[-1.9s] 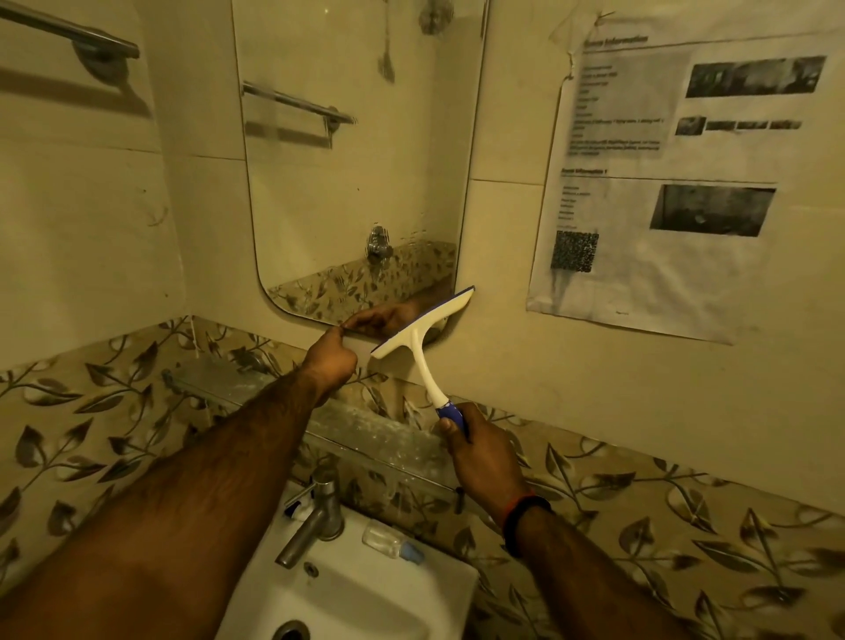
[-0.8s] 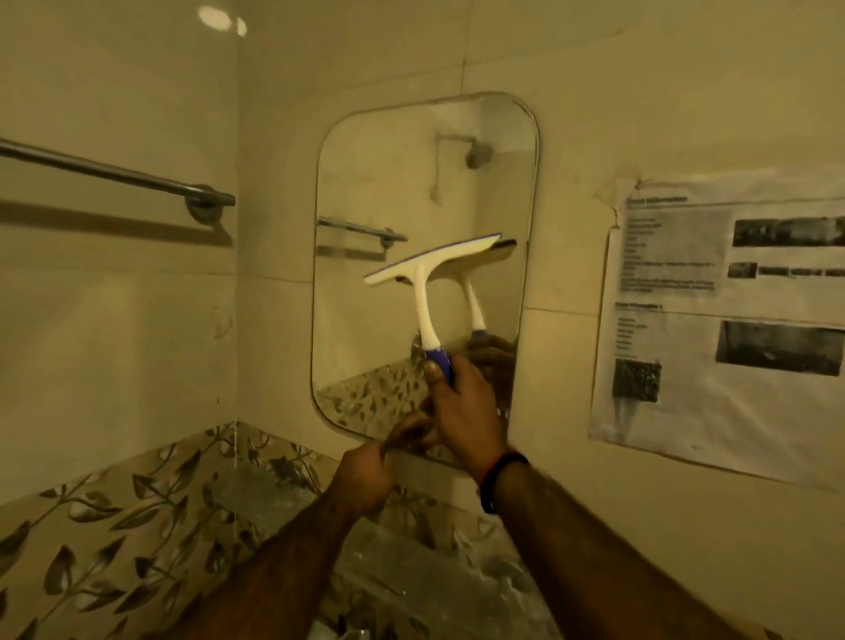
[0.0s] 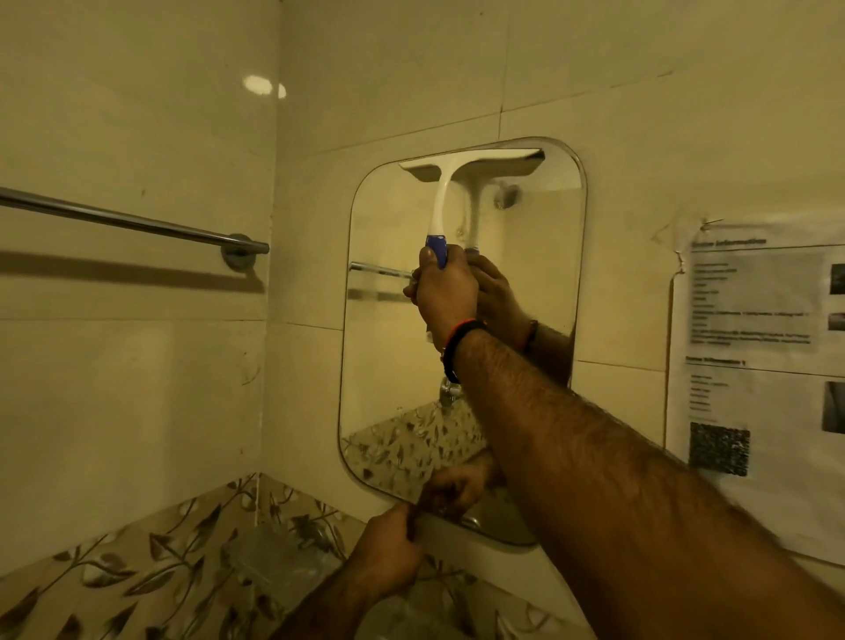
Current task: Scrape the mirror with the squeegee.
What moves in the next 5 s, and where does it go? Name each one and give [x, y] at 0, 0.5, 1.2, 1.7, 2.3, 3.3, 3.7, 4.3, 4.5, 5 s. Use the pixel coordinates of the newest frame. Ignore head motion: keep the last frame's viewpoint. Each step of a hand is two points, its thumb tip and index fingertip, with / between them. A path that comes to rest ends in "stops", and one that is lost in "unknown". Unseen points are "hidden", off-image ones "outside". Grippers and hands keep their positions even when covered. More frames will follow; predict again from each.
white squeegee with blue handle: [440, 205] [415, 324] [429, 478] [475, 533] [540, 602] [489, 426] [504, 505] [543, 578] [550, 587] [562, 607]
left hand: [418, 544]/[428, 513] [404, 539]/[411, 508] [385, 554]/[405, 510] [395, 556]/[407, 508] [424, 555]/[408, 506] [432, 550]/[442, 514] [423, 551]/[438, 509] [451, 555]/[429, 510] [450, 554]/[437, 511] [460, 566]/[445, 516]
right hand: [427, 250]/[430, 257] [411, 374]/[412, 374] [440, 540]/[443, 528] [505, 604]/[503, 591] outside [512, 492]/[506, 481] [535, 577]/[531, 559] outside/[575, 638] outside outside

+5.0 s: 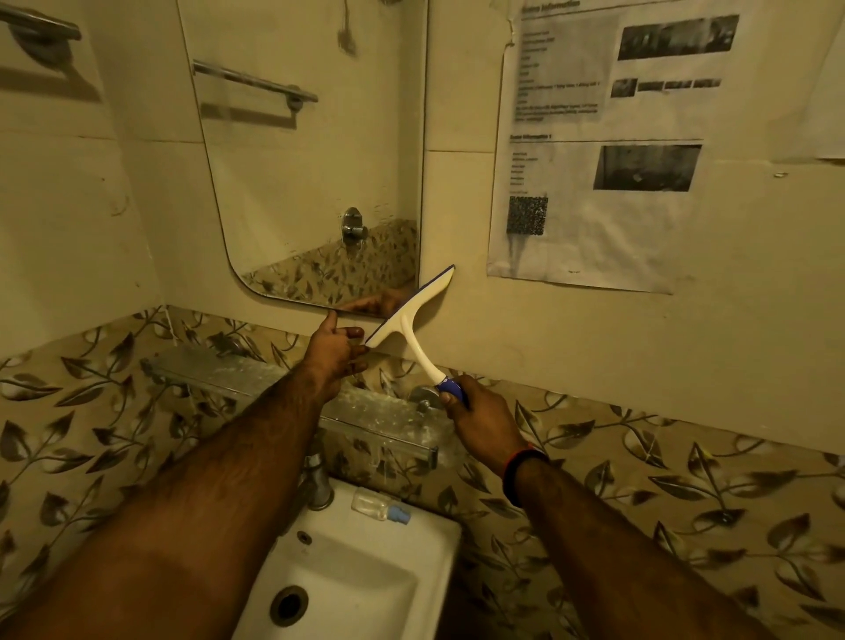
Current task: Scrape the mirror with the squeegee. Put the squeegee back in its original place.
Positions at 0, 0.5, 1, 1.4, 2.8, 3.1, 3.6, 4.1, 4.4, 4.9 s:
white squeegee with blue handle: [417, 350] [429, 359] [436, 364] [476, 390] outside outside outside outside outside outside
left hand: [348, 341]/[337, 310] [354, 343]/[343, 312] [348, 339]/[320, 322] [374, 367]/[351, 345] outside/[606, 591] outside outside outside outside outside
right hand: [443, 390]/[441, 384] [452, 398]/[450, 393] [443, 410]/[454, 406] [478, 430]/[494, 421] outside outside outside outside outside outside

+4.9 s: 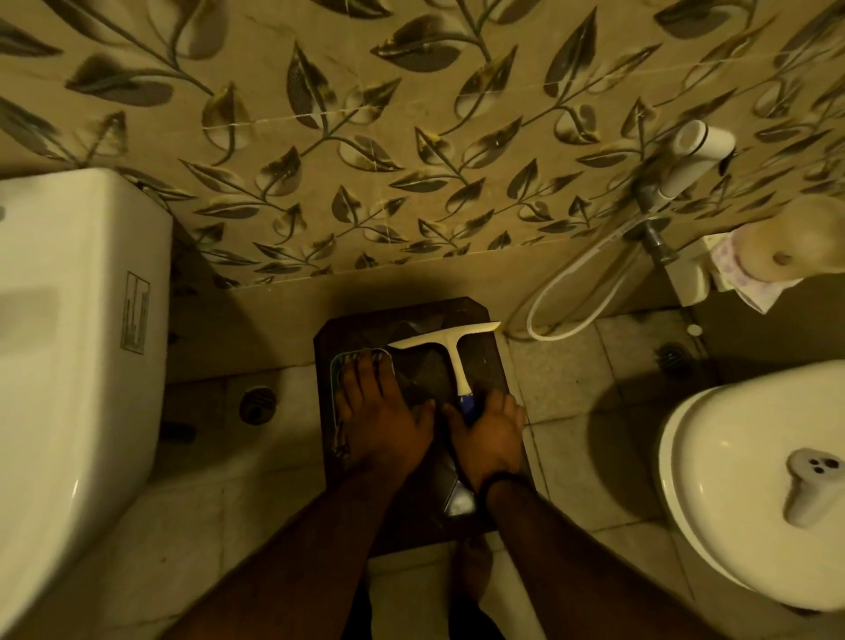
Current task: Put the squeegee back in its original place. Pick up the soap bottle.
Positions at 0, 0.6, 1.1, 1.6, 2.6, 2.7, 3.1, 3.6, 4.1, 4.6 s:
white squeegee with blue handle: [458, 368] [467, 421] hidden hidden hidden hidden hidden hidden hidden hidden
left hand: [430, 400]/[379, 358] [352, 281]/[267, 197] outside outside outside outside outside outside outside outside
right hand: [448, 404]/[482, 389] [377, 258]/[461, 173] outside outside outside outside outside outside outside outside

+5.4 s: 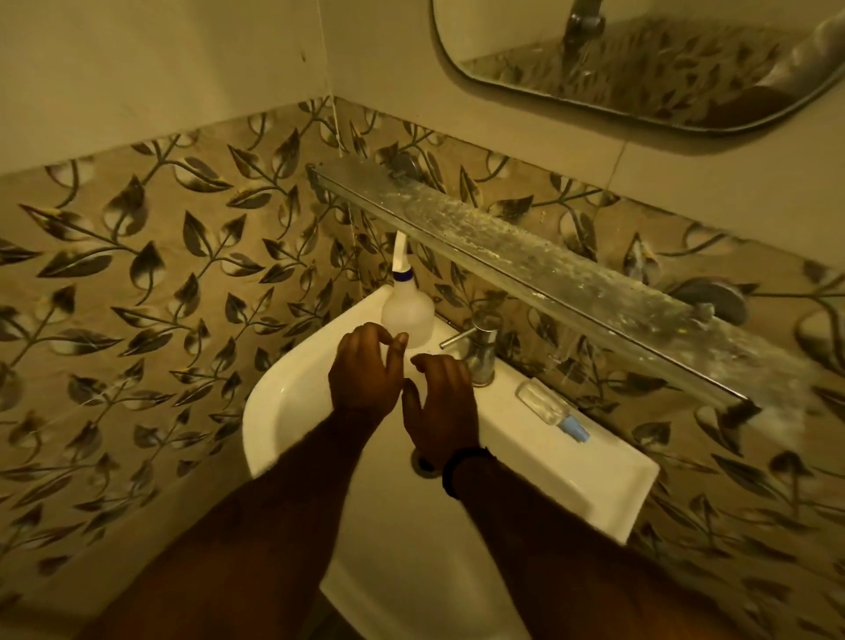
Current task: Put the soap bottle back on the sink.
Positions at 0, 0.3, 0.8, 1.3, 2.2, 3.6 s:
small clear soap bottle with blue cap: [549, 408] [549, 408] [546, 405] [511, 410] [406, 358] [448, 328]
left hand: [402, 334]/[388, 342] [519, 393]/[512, 384] [517, 425]/[520, 379] [507, 419]/[508, 404] [420, 367]/[402, 350] [440, 347]/[438, 345]
right hand: [405, 379]/[413, 359] [526, 412]/[540, 390] [566, 425]/[569, 401] [509, 402]/[513, 399] [424, 370]/[430, 348] [433, 367]/[437, 327]

